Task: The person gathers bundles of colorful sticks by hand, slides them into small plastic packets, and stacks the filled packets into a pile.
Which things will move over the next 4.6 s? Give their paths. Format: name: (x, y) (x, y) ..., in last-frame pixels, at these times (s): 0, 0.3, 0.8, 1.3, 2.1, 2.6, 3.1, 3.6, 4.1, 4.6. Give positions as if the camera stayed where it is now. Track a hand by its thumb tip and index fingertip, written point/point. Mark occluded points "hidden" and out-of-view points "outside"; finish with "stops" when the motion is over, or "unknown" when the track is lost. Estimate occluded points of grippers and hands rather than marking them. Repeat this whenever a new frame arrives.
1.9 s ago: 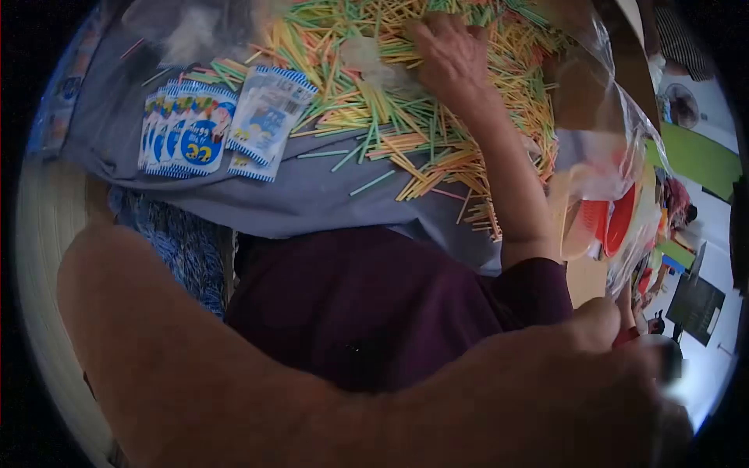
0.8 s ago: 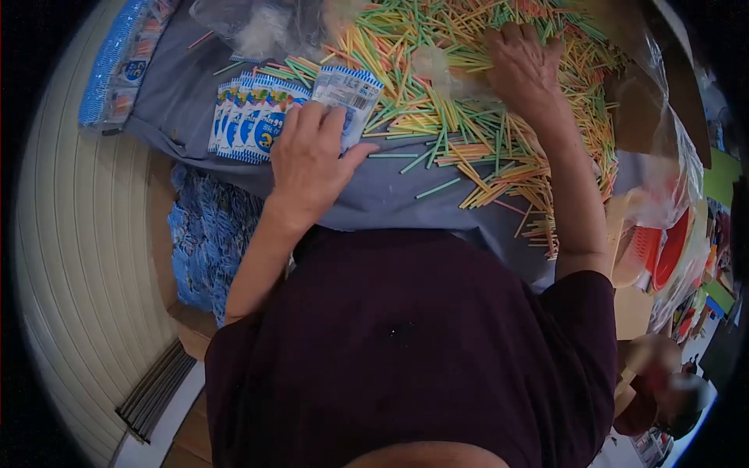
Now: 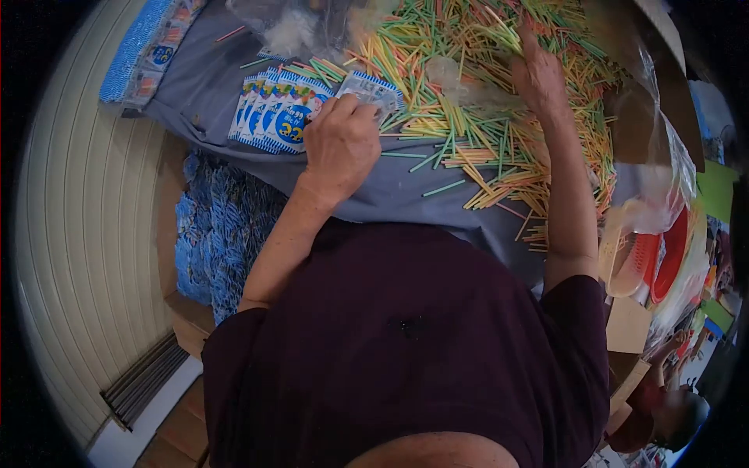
blue and white plastic packet: (367, 101) (373, 107) (372, 115) (388, 105) (487, 83) (484, 76) (472, 79) (453, 81) (306, 118) (288, 97)
bundle of colorful sticks: (504, 34) (509, 42) (534, 52) (575, 49) (601, 69) (536, 52) (491, 51) (468, 66) hidden hidden
left hand: (367, 123)/(370, 116) (366, 130)/(370, 112) (357, 131)/(357, 124) (367, 123)/(362, 119) (467, 97)/(461, 88) (471, 85)/(470, 75) (475, 107)/(477, 81) (453, 97)/(455, 74) (307, 129)/(301, 115) (308, 108)/(293, 82)
right hand: (517, 59)/(515, 33) (511, 53)/(514, 28) (501, 39)/(491, 36) (550, 27)/(523, 16) (616, 45)/(549, 15) (511, 34)/(463, 27) (515, 4)/(462, 7) (475, 74)/(470, 27) (529, 53)/(527, 53) (511, 77)/(520, 56)

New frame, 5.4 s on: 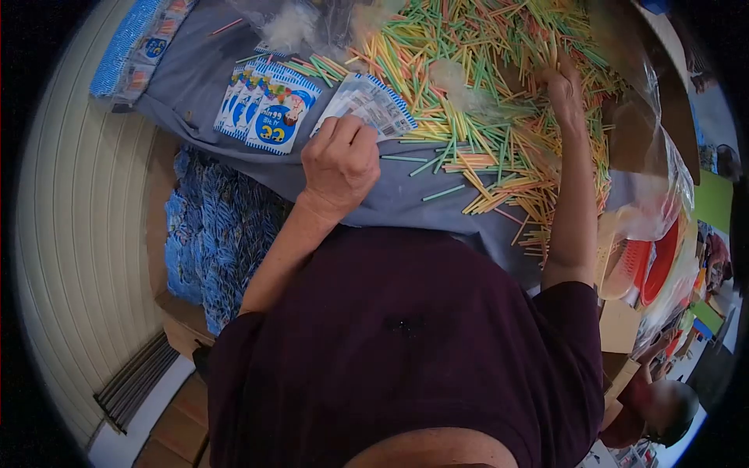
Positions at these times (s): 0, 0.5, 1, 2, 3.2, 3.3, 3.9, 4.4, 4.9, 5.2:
blue and white plastic packet: (377, 111) (368, 107) (367, 115) (361, 105) (479, 66) (478, 59) (471, 52) (459, 46) (418, 64) (361, 50)
bundle of colorful sticks: (555, 53) (577, 61) (563, 52) (579, 65) (529, 38) (528, 37) (496, 39) (487, 36) hidden hidden
left hand: (366, 138)/(364, 146) (353, 134)/(360, 124) (349, 133)/(353, 126) (343, 130)/(344, 123) (450, 77)/(451, 68) (449, 75)/(450, 66) (445, 59)/(449, 50) (429, 56)/(435, 51) (403, 59)/(403, 61) (341, 73)/(346, 75)
right hand: (542, 62)/(549, 41) (565, 48)/(547, 41) (540, 49)/(533, 51) (565, 54)/(553, 50) (516, 4)/(456, 32) (510, 6)/(451, 29) outside outside (406, 47)/(385, 6) outside/(318, 5)

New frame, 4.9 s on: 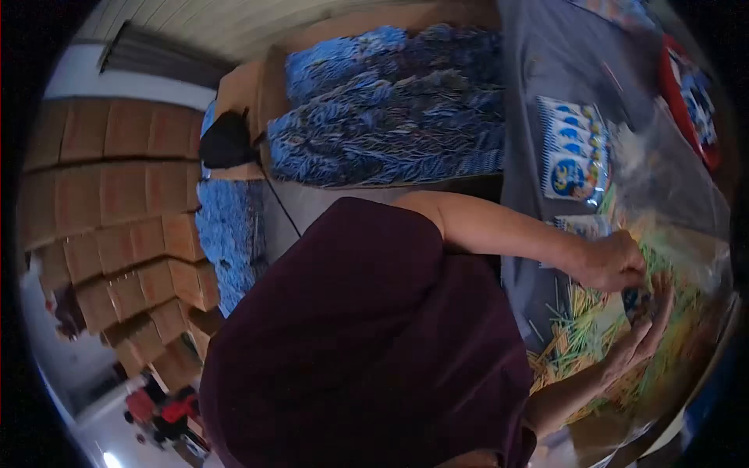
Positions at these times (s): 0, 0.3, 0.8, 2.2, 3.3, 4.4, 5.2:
blue and white plastic packet: (635, 302) (644, 267) (629, 245) (595, 272) (596, 206) (584, 235) (594, 213)
left hand: (635, 286)/(632, 283) (630, 254)/(626, 253) (626, 231)/(603, 233) (577, 276)/(587, 270) (584, 202)/(614, 174) (573, 224)/(609, 222) (581, 204)/(609, 190)
right hand: (656, 319)/(671, 277) (686, 283)/(673, 228) (650, 258)/(670, 209) (589, 287)/(617, 259) (610, 369)/(622, 363) (619, 268)/(627, 269) (633, 306)/(659, 286)

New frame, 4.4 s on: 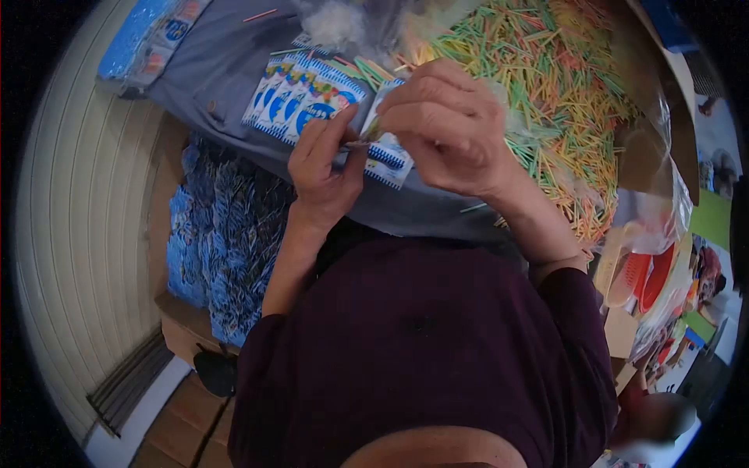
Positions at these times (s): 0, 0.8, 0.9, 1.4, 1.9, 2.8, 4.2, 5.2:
blue and white plastic packet: (365, 140) (351, 115) (339, 117) stops
blue and white plastic packet: (389, 123) (389, 123) (389, 123) (397, 115) (405, 124) (423, 126) (528, 102) (526, 92)
bundle of colorful sticks: hidden hidden hidden hidden hidden (598, 82) (640, 116) (586, 82)
left hand: (357, 142)/(357, 106) (338, 126)/(331, 88) (332, 119)/(328, 83) (420, 152)/(413, 124) (411, 149)/(410, 156) (417, 139)/(420, 136) (516, 113)/(512, 100) (513, 105)/(513, 90)
right hand: (399, 121)/(389, 123) (480, 96)/(448, 60) (534, 78)/(509, 47) (554, 93)/(543, 76) (512, 89)/(530, 88) (570, 74)/(560, 70) (639, 82)/(598, 60) (570, 61)/(521, 50)

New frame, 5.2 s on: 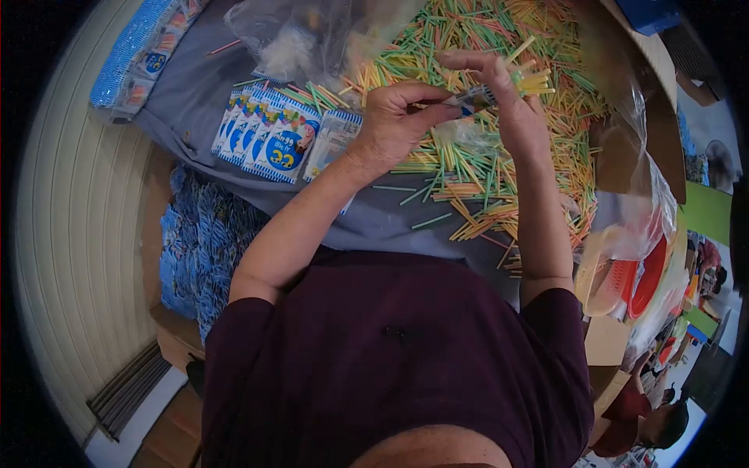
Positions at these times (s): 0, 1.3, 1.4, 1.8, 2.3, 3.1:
blue and white plastic packet: (472, 99) (283, 126) (268, 126) (268, 133) (263, 141) (263, 141)
blue and white plastic packet: (331, 143) (331, 143) (331, 143) (331, 143) (347, 142) (351, 140)
left hand: (452, 116)/(452, 100) (281, 144)/(272, 119) (266, 141)/(256, 115) (326, 156)/(311, 139) (357, 164)/(350, 161) (342, 152)/(340, 156)
right hand: (495, 60)/(452, 57) (353, 141)/(349, 130) (378, 129)/(374, 117) (556, 123)/(559, 104) (518, 80)/(543, 80) (547, 97)/(552, 86)

